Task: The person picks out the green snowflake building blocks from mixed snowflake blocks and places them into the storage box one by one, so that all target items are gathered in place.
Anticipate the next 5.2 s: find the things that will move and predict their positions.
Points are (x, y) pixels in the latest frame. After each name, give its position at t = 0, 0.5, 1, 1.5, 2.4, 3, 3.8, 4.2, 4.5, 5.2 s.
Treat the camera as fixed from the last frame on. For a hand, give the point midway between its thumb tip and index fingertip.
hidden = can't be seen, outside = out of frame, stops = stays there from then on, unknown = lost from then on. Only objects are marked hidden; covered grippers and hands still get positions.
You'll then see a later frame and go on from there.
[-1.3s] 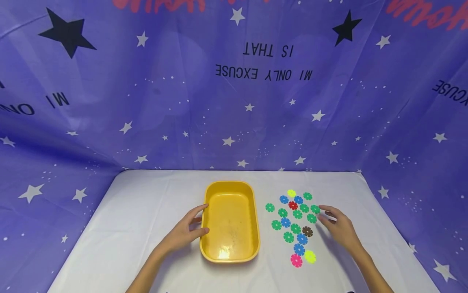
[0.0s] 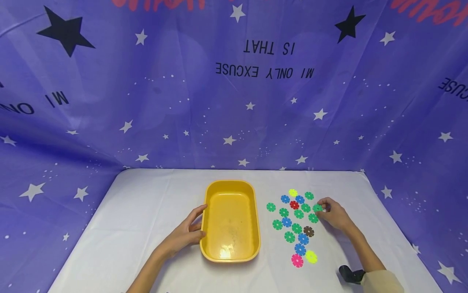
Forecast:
green snowflake block: (317, 208) (298, 208) (251, 222) (226, 234) (213, 247) stops
right hand: (318, 211) (300, 207) (252, 221) (225, 233) (215, 247) (215, 248) (237, 222) (280, 202) (302, 195) (310, 196)

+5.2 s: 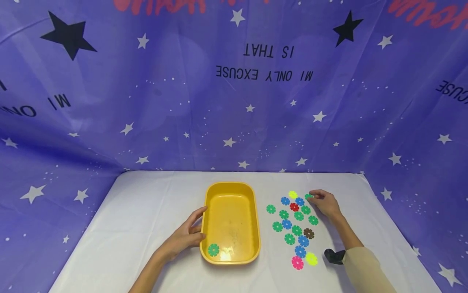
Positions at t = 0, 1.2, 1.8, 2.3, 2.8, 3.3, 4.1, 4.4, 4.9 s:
green snowflake block: (309, 197) (278, 201) (237, 226) (223, 230) (218, 235) stops
right hand: (310, 197) (279, 201) (237, 224) (222, 228) (218, 235) (216, 236) (215, 236) (222, 229) (275, 212)

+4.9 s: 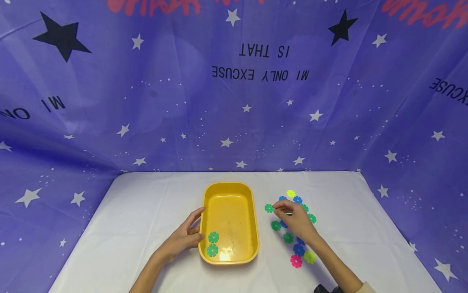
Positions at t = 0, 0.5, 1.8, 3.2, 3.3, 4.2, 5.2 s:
green snowflake block: (305, 208) (305, 208) (304, 205) (231, 218) (228, 218) (217, 220) (215, 223)
right hand: (273, 212) (304, 207) (305, 203) (231, 217) (229, 217) (217, 219) (215, 223)

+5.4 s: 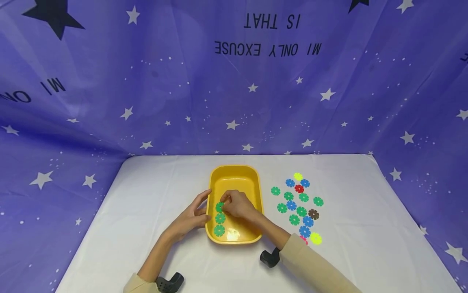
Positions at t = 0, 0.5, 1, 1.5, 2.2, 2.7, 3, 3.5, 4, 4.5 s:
green snowflake block: (318, 201) (318, 201) (318, 201) (318, 201) (318, 200) (318, 200) (319, 200) (318, 199) (292, 190) (255, 191)
right hand: (220, 207) (223, 202) (263, 188) (315, 197) (321, 202) (320, 202) (321, 203) (321, 202) (295, 189) (256, 190)

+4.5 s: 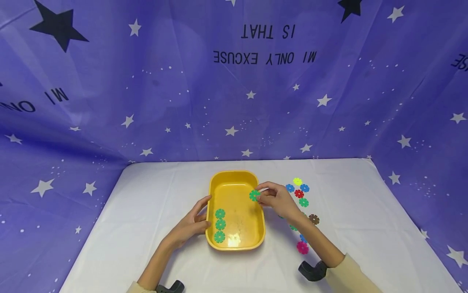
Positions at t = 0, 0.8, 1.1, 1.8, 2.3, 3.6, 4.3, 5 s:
green snowflake block: (254, 195) (227, 199) (224, 201) (222, 204) stops
right hand: (255, 195) (227, 199) (223, 201) (221, 204) (220, 203) (221, 202) (269, 191) (306, 201)

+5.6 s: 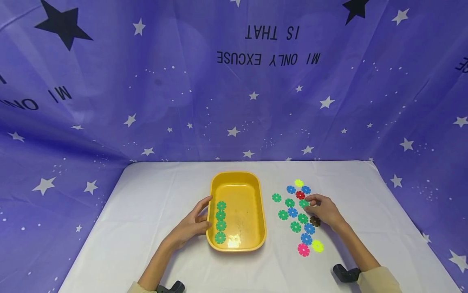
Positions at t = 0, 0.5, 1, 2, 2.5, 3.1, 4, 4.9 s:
green snowflake block: (304, 203) (304, 204) (286, 197) (236, 190) (229, 192) (224, 194) stops
right hand: (305, 205) (307, 205) (288, 195) (235, 189) (228, 191) (224, 194) (224, 194) (234, 187)

